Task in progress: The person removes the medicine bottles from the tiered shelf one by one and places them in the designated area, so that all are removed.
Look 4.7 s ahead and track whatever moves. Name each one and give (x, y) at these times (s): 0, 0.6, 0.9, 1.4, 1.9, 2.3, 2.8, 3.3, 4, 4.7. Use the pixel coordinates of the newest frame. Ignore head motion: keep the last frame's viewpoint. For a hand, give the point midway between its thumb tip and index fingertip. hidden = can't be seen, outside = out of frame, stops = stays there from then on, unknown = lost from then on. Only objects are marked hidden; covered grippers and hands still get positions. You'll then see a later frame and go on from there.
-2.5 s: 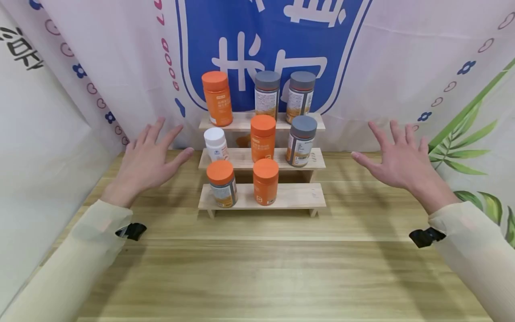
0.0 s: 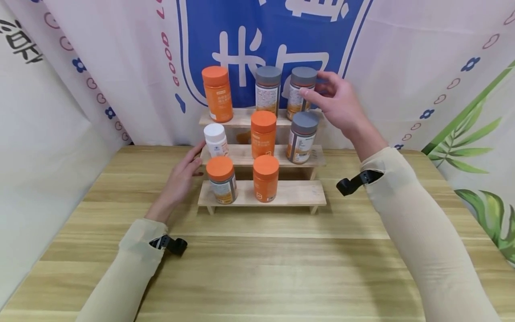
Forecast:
gray-lidded medicine bottle: (301, 92) (301, 92) (301, 92) (301, 92) (312, 88) (323, 91) (336, 94) (351, 104) (358, 127) (355, 143)
right hand: (300, 81) (294, 82) (293, 82) (293, 81) (303, 76) (315, 74) (329, 79) (345, 88) (352, 114) (349, 131)

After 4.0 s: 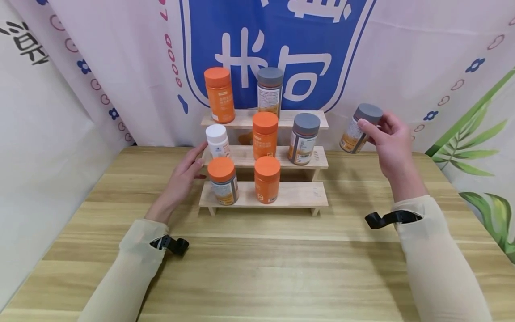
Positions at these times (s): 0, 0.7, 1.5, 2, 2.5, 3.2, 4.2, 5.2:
gray-lidded medicine bottle: (360, 128) (357, 144) (358, 154) (359, 156) (359, 157) (360, 157) (356, 160) (356, 160)
right hand: (354, 115) (352, 132) (352, 142) (354, 145) (354, 146) (355, 144) (352, 122) (297, 79)

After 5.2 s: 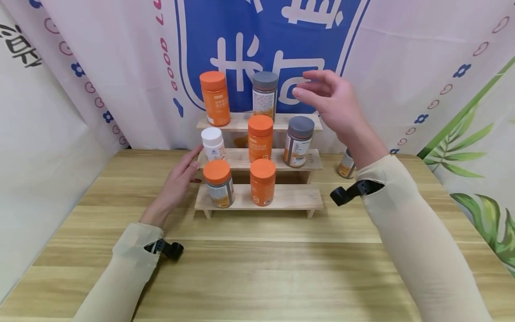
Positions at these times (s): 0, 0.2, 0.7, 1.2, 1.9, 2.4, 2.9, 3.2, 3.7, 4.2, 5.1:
gray-lidded medicine bottle: (265, 96) (265, 96) (265, 96) (265, 95) (265, 96) (267, 94) (284, 92) (299, 91) (326, 95) (353, 105) (387, 123)
right hand: (292, 83) (282, 80) (268, 81) (260, 82) (256, 85) (259, 84) (275, 76) (291, 76) (318, 80) (346, 90) (382, 108)

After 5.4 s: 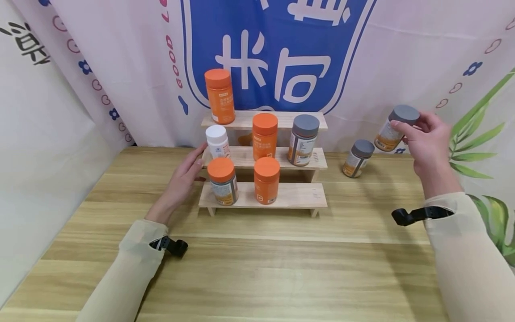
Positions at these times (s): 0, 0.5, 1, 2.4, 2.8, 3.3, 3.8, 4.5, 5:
gray-lidded medicine bottle: (396, 129) (390, 139) (382, 153) (375, 162) (379, 159) stops
right hand: (390, 115) (383, 128) (376, 142) (374, 151) (377, 144) (376, 136) (361, 128) (330, 112) (302, 96)

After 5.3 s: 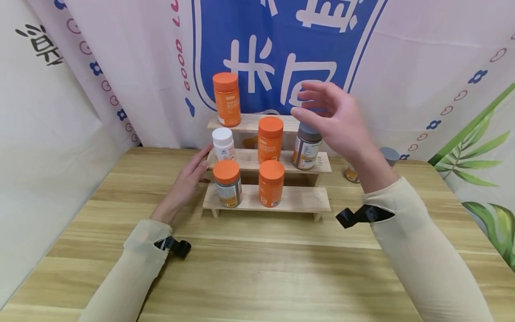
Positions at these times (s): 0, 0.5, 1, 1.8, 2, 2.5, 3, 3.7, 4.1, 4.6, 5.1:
right hand: (290, 97) (258, 92) (237, 86) (226, 82) (226, 82) (222, 84) (222, 87) (219, 87) (219, 86) (218, 87) (219, 82)

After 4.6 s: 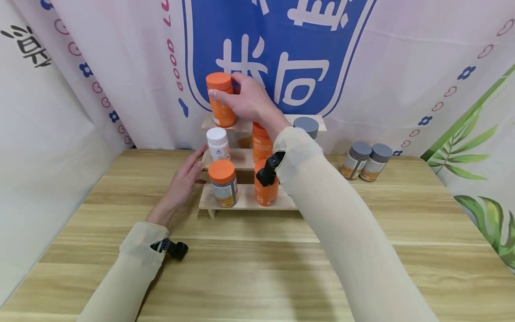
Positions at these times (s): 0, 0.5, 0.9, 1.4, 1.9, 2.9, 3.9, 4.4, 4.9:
tall orange medicine bottle: (221, 99) (224, 95) (228, 89) (243, 86) (263, 83) (309, 84) (351, 100) (374, 111) (394, 122)
right hand: (211, 87) (211, 82) (217, 77) (232, 74) (252, 71) (300, 69) (343, 86) (368, 98) (388, 108)

